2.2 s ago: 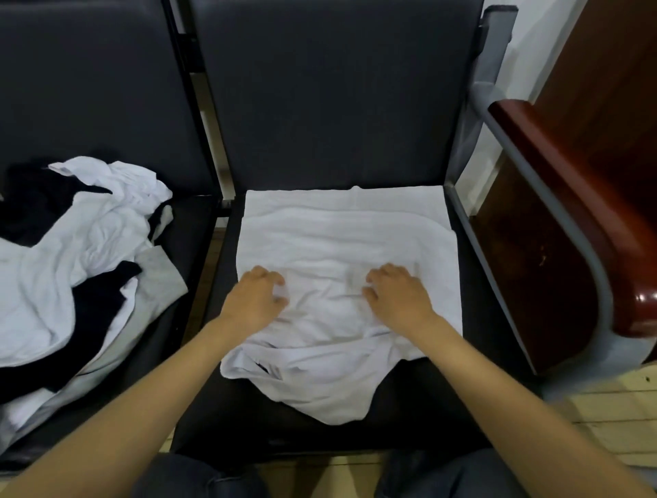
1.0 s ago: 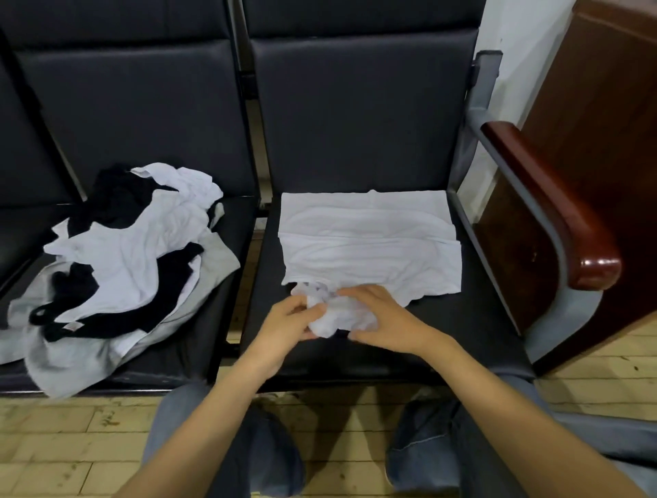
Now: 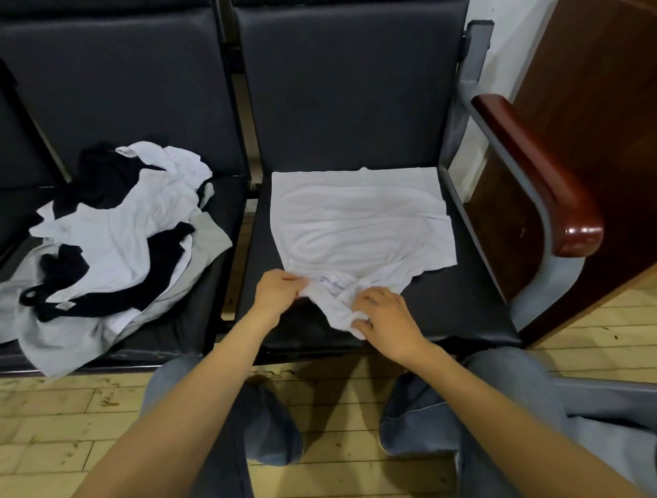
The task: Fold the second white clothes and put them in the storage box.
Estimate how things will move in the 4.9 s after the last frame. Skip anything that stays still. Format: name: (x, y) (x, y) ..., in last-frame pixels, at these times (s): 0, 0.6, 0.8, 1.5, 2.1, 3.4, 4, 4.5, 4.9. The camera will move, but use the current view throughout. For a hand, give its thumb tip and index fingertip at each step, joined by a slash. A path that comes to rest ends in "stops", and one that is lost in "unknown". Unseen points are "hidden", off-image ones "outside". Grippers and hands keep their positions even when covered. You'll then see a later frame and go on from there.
white tank top: (357, 234) (363, 260) (363, 259) (355, 266) (351, 259) (353, 245) (353, 224) (350, 229) (339, 236)
left hand: (305, 279)/(301, 283) (311, 337)/(311, 334) (319, 296)/(313, 282) (315, 293)/(304, 276) (310, 243)/(300, 225) (316, 264)/(313, 243) (352, 272)/(339, 249) (398, 276)/(379, 245) (360, 272)/(352, 269)
right hand: (352, 318)/(353, 307) (390, 347)/(387, 335) (400, 298)/(399, 278) (416, 293)/(416, 274) (417, 245)/(412, 228) (392, 255)/(396, 236) (400, 252)/(390, 254) (406, 252)/(402, 262) (420, 249)/(417, 248)

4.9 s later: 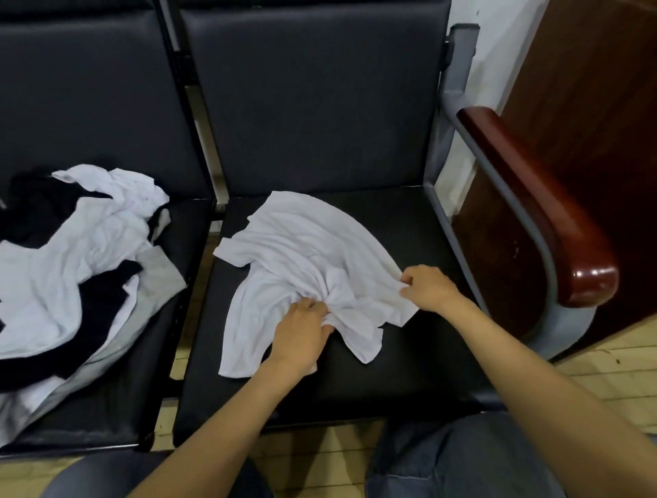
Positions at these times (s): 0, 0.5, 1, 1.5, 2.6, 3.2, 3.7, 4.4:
white tank top: (310, 272) (374, 245) (283, 276) (323, 303) (303, 283) (306, 284) (298, 316) (289, 371)
left hand: (333, 317)/(326, 312) (325, 254)/(341, 259) (275, 310)/(273, 286) (281, 252)/(288, 255) (321, 396)/(344, 321) (309, 302)/(302, 279) (289, 437)/(245, 437) outside
right hand: (405, 286)/(401, 283) (399, 95)/(398, 87) (301, 231)/(300, 232) (372, 241)/(378, 239) (371, 245)/(368, 235) (372, 373)/(382, 346) (364, 419)/(375, 394) outside

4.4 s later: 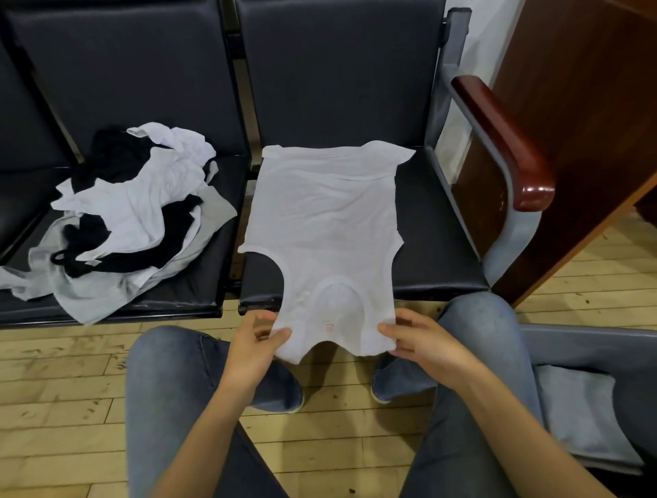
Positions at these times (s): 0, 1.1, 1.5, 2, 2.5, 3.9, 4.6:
white tank top: (328, 236) (326, 234) (328, 259) (330, 229) (328, 237) (323, 229) (327, 232)
left hand: (289, 328)/(279, 318) (277, 323)/(285, 312) (276, 309)/(283, 305) (263, 151)/(270, 151) (277, 166)/(279, 168) (238, 265)/(242, 263) (241, 263)/(243, 277)
right hand: (377, 328)/(371, 317) (402, 324)/(397, 312) (448, 293)/(437, 282) (404, 121)/(394, 123) (368, 148)/(362, 151) (414, 246)/(414, 249) (416, 218)/(429, 239)

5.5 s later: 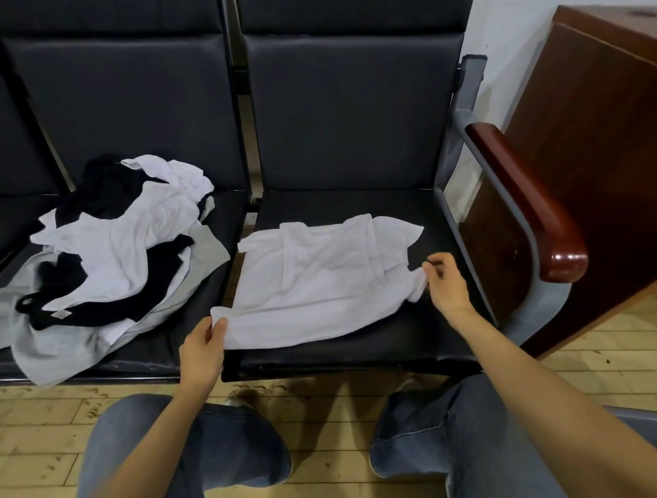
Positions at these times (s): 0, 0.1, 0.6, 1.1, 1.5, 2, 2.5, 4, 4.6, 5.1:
white tank top: (323, 284) (323, 284) (322, 285) (332, 276) (331, 263) (375, 304) (359, 117) (343, 296) (345, 286) (352, 277)
left hand: (221, 318)/(225, 331) (222, 319)/(225, 331) (225, 323)/(224, 341) (212, 293)/(217, 297) (166, 175)/(171, 183) (185, 130)/(191, 114) (192, 40)/(190, 26) (300, 219)/(299, 220) (308, 196)/(304, 192) (335, 249)/(331, 236)
right hand: (425, 261)/(426, 259) (442, 270)/(443, 279) (417, 292)/(416, 294) (429, 254)/(438, 256) (521, 167)/(503, 167) (569, 112)/(557, 118) (536, 40)/(534, 22) (374, 209)/(383, 212) (392, 198)/(395, 198) (396, 257)/(410, 260)

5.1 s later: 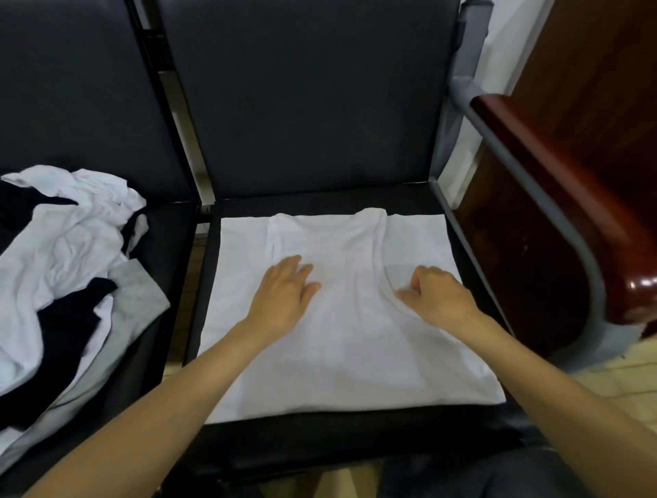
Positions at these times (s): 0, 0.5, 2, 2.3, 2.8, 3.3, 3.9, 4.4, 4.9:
white tank top: (341, 316) (337, 317) (341, 326) (334, 323) (332, 320) (332, 317) (357, 312) (356, 313) (364, 308)
left hand: (315, 280)/(308, 259) (327, 310)/(312, 280) (327, 346)/(317, 316) (322, 368)/(308, 326) (225, 359)/(191, 349) (247, 343)/(235, 334) (318, 363)/(325, 330) (345, 355)/(332, 340) (319, 353)/(285, 326)
right hand: (398, 285)/(415, 287) (453, 349)/(464, 353) (402, 341)/(398, 316) (378, 339)/(389, 299) (218, 244)/(236, 226) (254, 197)/(254, 202) (295, 231)/(290, 215) (320, 224)/(317, 212) (254, 257)/(269, 226)

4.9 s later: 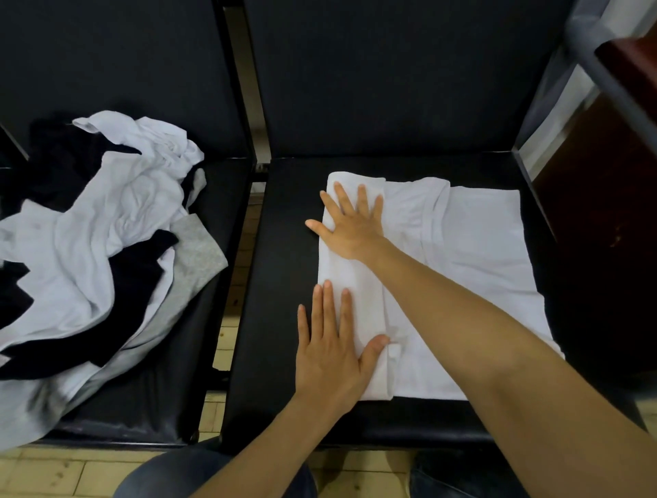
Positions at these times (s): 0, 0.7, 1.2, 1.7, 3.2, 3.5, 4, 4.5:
white tank top: (426, 287) (413, 289) (407, 288) (386, 285) (395, 301) (412, 392) (402, 391) (394, 331)
left hand: (377, 329)/(340, 296) (584, 418)/(548, 377) (493, 362)/(486, 366) (396, 364)/(385, 336) (338, 374)/(345, 362) (337, 465)/(362, 449) (330, 310)/(360, 304) (350, 281)/(339, 246)
right hand: (311, 222)/(327, 190) (491, 216)/(483, 207) (466, 177)/(458, 180) (381, 189)/(371, 184) (462, 389)/(464, 393) (509, 477)/(486, 447) (470, 334)/(465, 339) (448, 289)/(450, 254)

